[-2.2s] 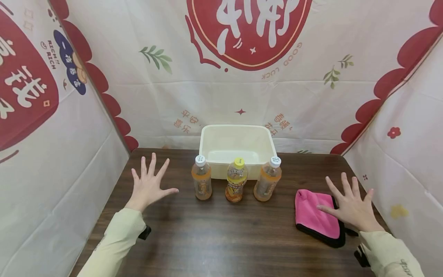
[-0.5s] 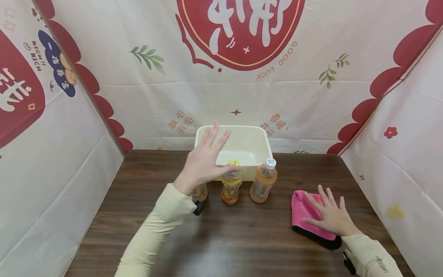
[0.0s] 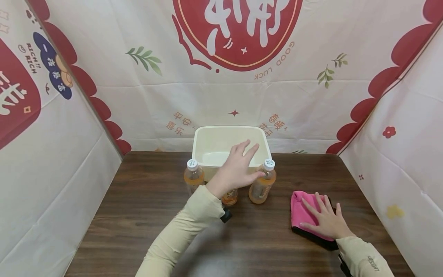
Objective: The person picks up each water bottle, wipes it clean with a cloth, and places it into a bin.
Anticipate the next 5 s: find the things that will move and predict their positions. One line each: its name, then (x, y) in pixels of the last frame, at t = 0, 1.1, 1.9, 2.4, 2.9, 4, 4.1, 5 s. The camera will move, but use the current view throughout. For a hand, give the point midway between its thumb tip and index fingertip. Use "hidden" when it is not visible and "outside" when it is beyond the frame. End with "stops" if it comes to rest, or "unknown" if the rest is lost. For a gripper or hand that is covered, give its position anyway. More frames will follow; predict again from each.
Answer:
pink cloth with black edge: (311, 218) (311, 218) (311, 218) (309, 215) (309, 211) (310, 189) (304, 183) (282, 183)
left hand: (268, 158) (273, 169) stops
right hand: (308, 210) (305, 211) (304, 211) (304, 210) (310, 210) (313, 189) (308, 182) (285, 186)

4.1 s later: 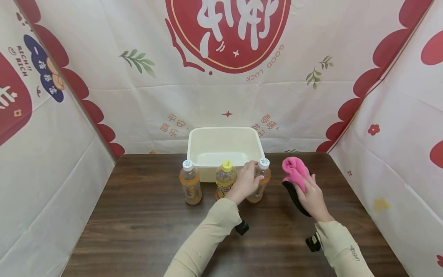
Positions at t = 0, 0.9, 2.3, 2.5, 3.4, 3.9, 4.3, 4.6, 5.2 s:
pink cloth with black edge: (296, 179) (275, 181) (274, 182) (269, 195) (276, 179) (270, 198) (277, 182) (277, 177) (270, 197)
right hand: (300, 179) (278, 184) (278, 185) (275, 195) (282, 181) (275, 201) (283, 184) (285, 180) (275, 200)

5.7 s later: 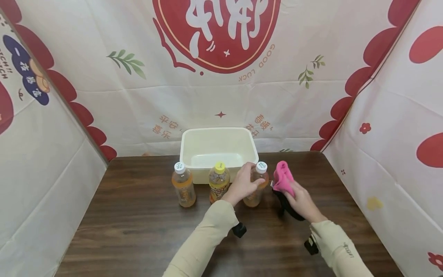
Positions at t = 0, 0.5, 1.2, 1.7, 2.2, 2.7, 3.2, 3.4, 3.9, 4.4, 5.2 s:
pink cloth with black edge: (283, 184) (272, 178) (267, 200) (275, 183) (273, 181) (267, 201) (276, 180) (273, 175) (267, 198) stops
right hand: (289, 187) (277, 182) (271, 203) (278, 187) (277, 185) (272, 206) (279, 185) (277, 181) (272, 199) (276, 197) (272, 196)

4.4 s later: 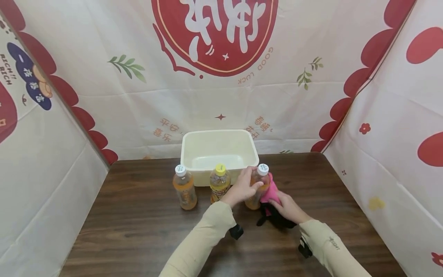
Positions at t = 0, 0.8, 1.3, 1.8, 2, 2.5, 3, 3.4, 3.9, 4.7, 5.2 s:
pink cloth with black edge: (271, 196) (269, 197) (270, 200) (281, 184) (275, 178) (272, 180) (266, 201) (271, 189) (271, 180) (270, 194) (273, 181)
right hand: (276, 198) (272, 198) (275, 204) (286, 189) (280, 184) (276, 184) (270, 204) (275, 193) (275, 184) (275, 197) (276, 188)

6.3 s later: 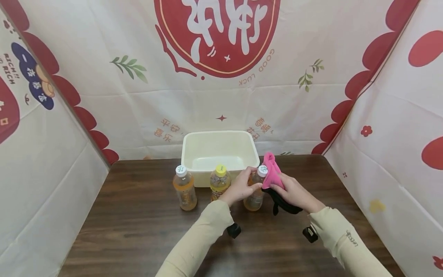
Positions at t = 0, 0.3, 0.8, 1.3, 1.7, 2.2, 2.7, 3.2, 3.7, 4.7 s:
pink cloth with black edge: (273, 178) (272, 193) (269, 204) (280, 184) (273, 180) (272, 183) (266, 204) (270, 201) (273, 184) (274, 191)
right hand: (277, 185) (275, 196) (275, 210) (285, 190) (277, 187) (277, 189) (271, 205) (274, 202) (276, 189) (278, 196)

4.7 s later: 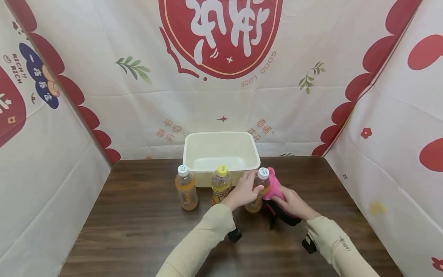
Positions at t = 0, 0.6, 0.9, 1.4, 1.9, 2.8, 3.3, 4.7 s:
pink cloth with black edge: (275, 192) (270, 197) (266, 204) (276, 184) (273, 186) (289, 197) (288, 213) (295, 213)
right hand: (278, 197) (275, 199) (271, 208) (278, 190) (276, 192) (294, 200) (285, 212) (269, 167)

